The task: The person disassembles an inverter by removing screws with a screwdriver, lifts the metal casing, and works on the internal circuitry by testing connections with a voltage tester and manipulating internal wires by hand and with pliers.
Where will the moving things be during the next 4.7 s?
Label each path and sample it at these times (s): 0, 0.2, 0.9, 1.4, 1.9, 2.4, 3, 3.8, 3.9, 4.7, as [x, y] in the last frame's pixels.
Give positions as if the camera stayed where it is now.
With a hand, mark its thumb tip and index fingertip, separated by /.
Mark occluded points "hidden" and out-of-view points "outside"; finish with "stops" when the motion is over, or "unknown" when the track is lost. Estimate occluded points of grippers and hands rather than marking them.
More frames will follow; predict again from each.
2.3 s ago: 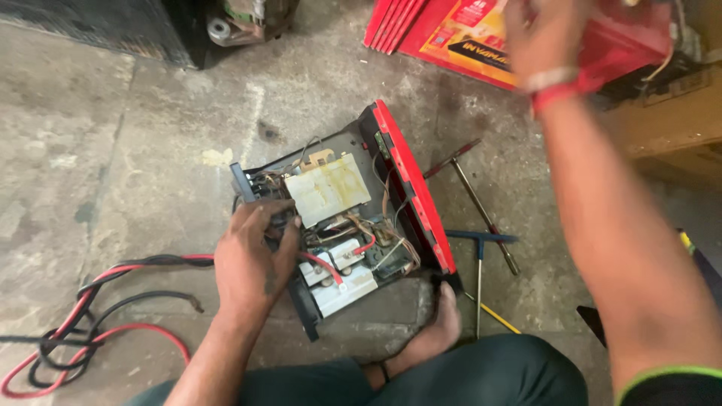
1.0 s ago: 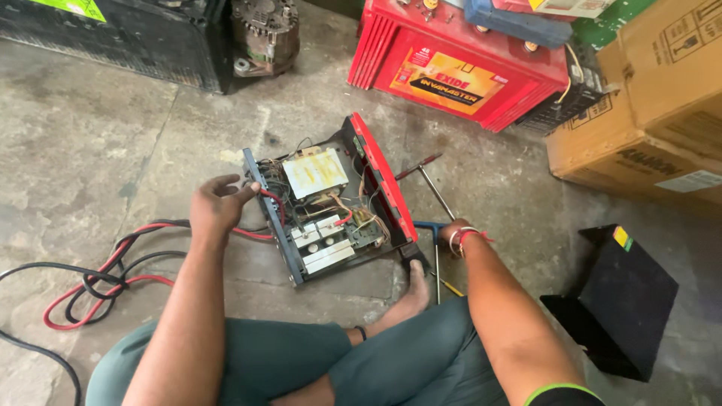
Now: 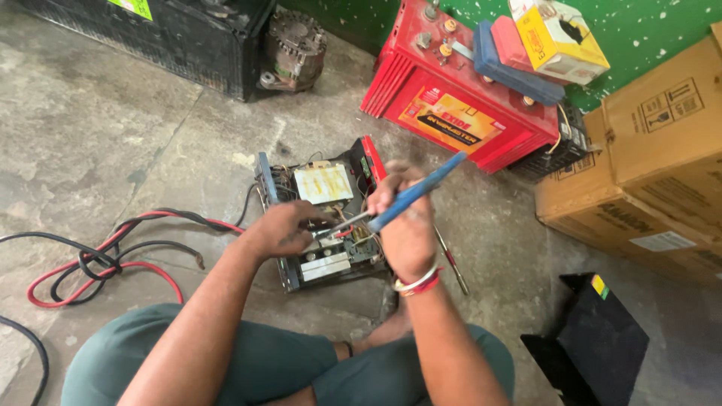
blue T-handle socket wrench: [404, 202] [382, 200] [360, 195] [328, 190] [335, 182] [336, 183] [354, 178] [345, 189] [347, 189] [355, 182]
left hand: [306, 237]/[330, 219] [314, 240]/[323, 231] [311, 237]/[312, 226] [310, 235]/[316, 228] [318, 235]/[325, 230] [327, 226]/[310, 218] [315, 233]/[322, 218] [322, 235]/[321, 228] [321, 236]/[320, 228] [310, 252]/[310, 229]
right hand: [416, 203]/[394, 165] [412, 205]/[366, 179] [361, 176]/[348, 170] [357, 216]/[330, 203] [354, 184]/[334, 155] [354, 185]/[334, 164] [345, 184]/[330, 196] [364, 191]/[327, 184] [362, 194]/[328, 182] [369, 187]/[342, 196]

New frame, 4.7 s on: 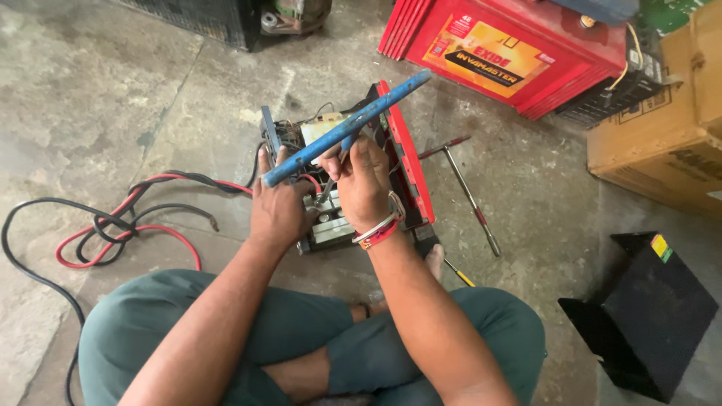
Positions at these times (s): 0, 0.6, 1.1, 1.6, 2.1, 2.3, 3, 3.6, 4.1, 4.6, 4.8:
blue T-handle socket wrench: [346, 138] [499, 150] [461, 222] [452, 229] stops
small metal bolt with washer: hidden hidden hidden hidden hidden hidden hidden hidden hidden [319, 202] [300, 203]
left hand: [315, 217]/[313, 192] [315, 207]/[309, 192] [311, 191]/[301, 191] [288, 167]/[293, 180] [298, 171]/[298, 181] [298, 175]/[302, 183] [300, 181]/[303, 189] [309, 185]/[321, 198] [299, 170]/[304, 191] [285, 167]/[304, 181] [293, 175]/[305, 190]
right hand: [364, 142]/[335, 154] [502, 154]/[492, 173] [459, 229]/[469, 234] [335, 218]/[340, 206] [309, 214]/[318, 209] [312, 214]/[320, 209] [313, 210]/[327, 213] [318, 206]/[319, 189] [317, 212]/[322, 204] [315, 205]/[322, 194] [302, 213]/[305, 195]

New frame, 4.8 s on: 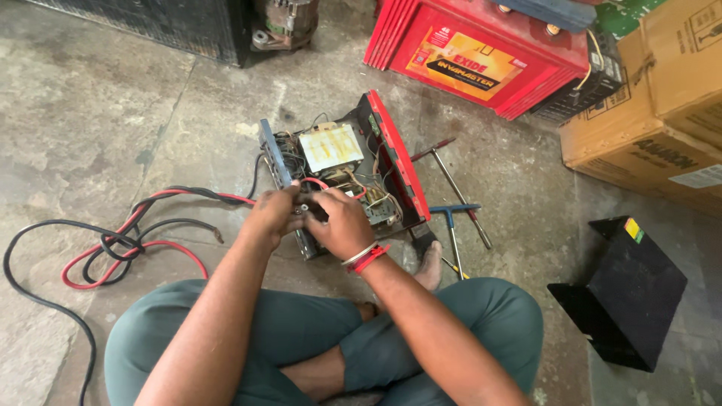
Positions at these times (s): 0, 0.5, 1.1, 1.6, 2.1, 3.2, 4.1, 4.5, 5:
small metal bolt with washer: [303, 208] [286, 196] [295, 196] [295, 196] hidden hidden hidden hidden hidden
left hand: [295, 182]/[307, 196] [280, 174]/[300, 184] [286, 183]/[305, 182] [287, 183]/[306, 182] [296, 189]/[306, 195] [309, 195]/[317, 200] [291, 192]/[297, 188] [281, 182]/[295, 179] [279, 181]/[283, 179]
right hand: [307, 216]/[309, 198] [319, 214]/[327, 198] [313, 213]/[322, 200] [311, 214]/[321, 208] [315, 209]/[324, 205] [340, 190]/[332, 179] [336, 193]/[335, 183] [307, 205]/[311, 197] [307, 203]/[313, 197]

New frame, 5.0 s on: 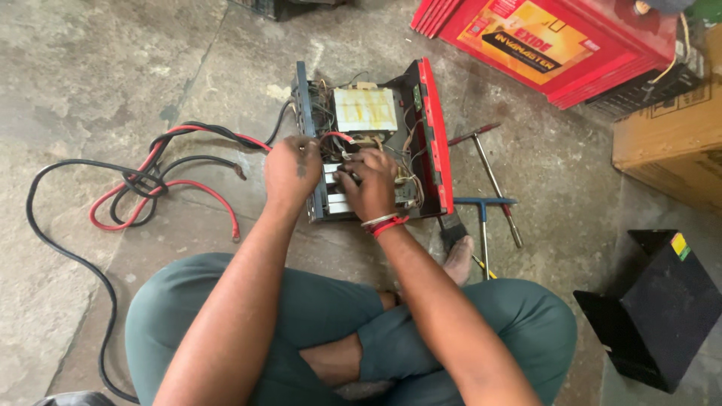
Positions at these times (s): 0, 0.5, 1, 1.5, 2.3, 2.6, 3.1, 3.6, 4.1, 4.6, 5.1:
left hand: [311, 145]/[315, 144] [318, 154]/[306, 161] [319, 155]/[306, 163] [321, 155]/[307, 163] [321, 157]/[310, 162] [317, 159]/[311, 161] [320, 158]/[311, 163] [321, 157]/[311, 162] [323, 156]/[302, 163] [320, 152]/[306, 157] [322, 150]/[307, 157]
right hand: [339, 174]/[346, 167] [339, 171]/[346, 166] [334, 173]/[342, 170] [349, 171]/[355, 165] [351, 169]/[352, 164] [351, 170]/[351, 164] [349, 173]/[348, 165] [352, 174]/[351, 165] [361, 175]/[357, 167] [358, 172]/[364, 166] [356, 173]/[365, 170]

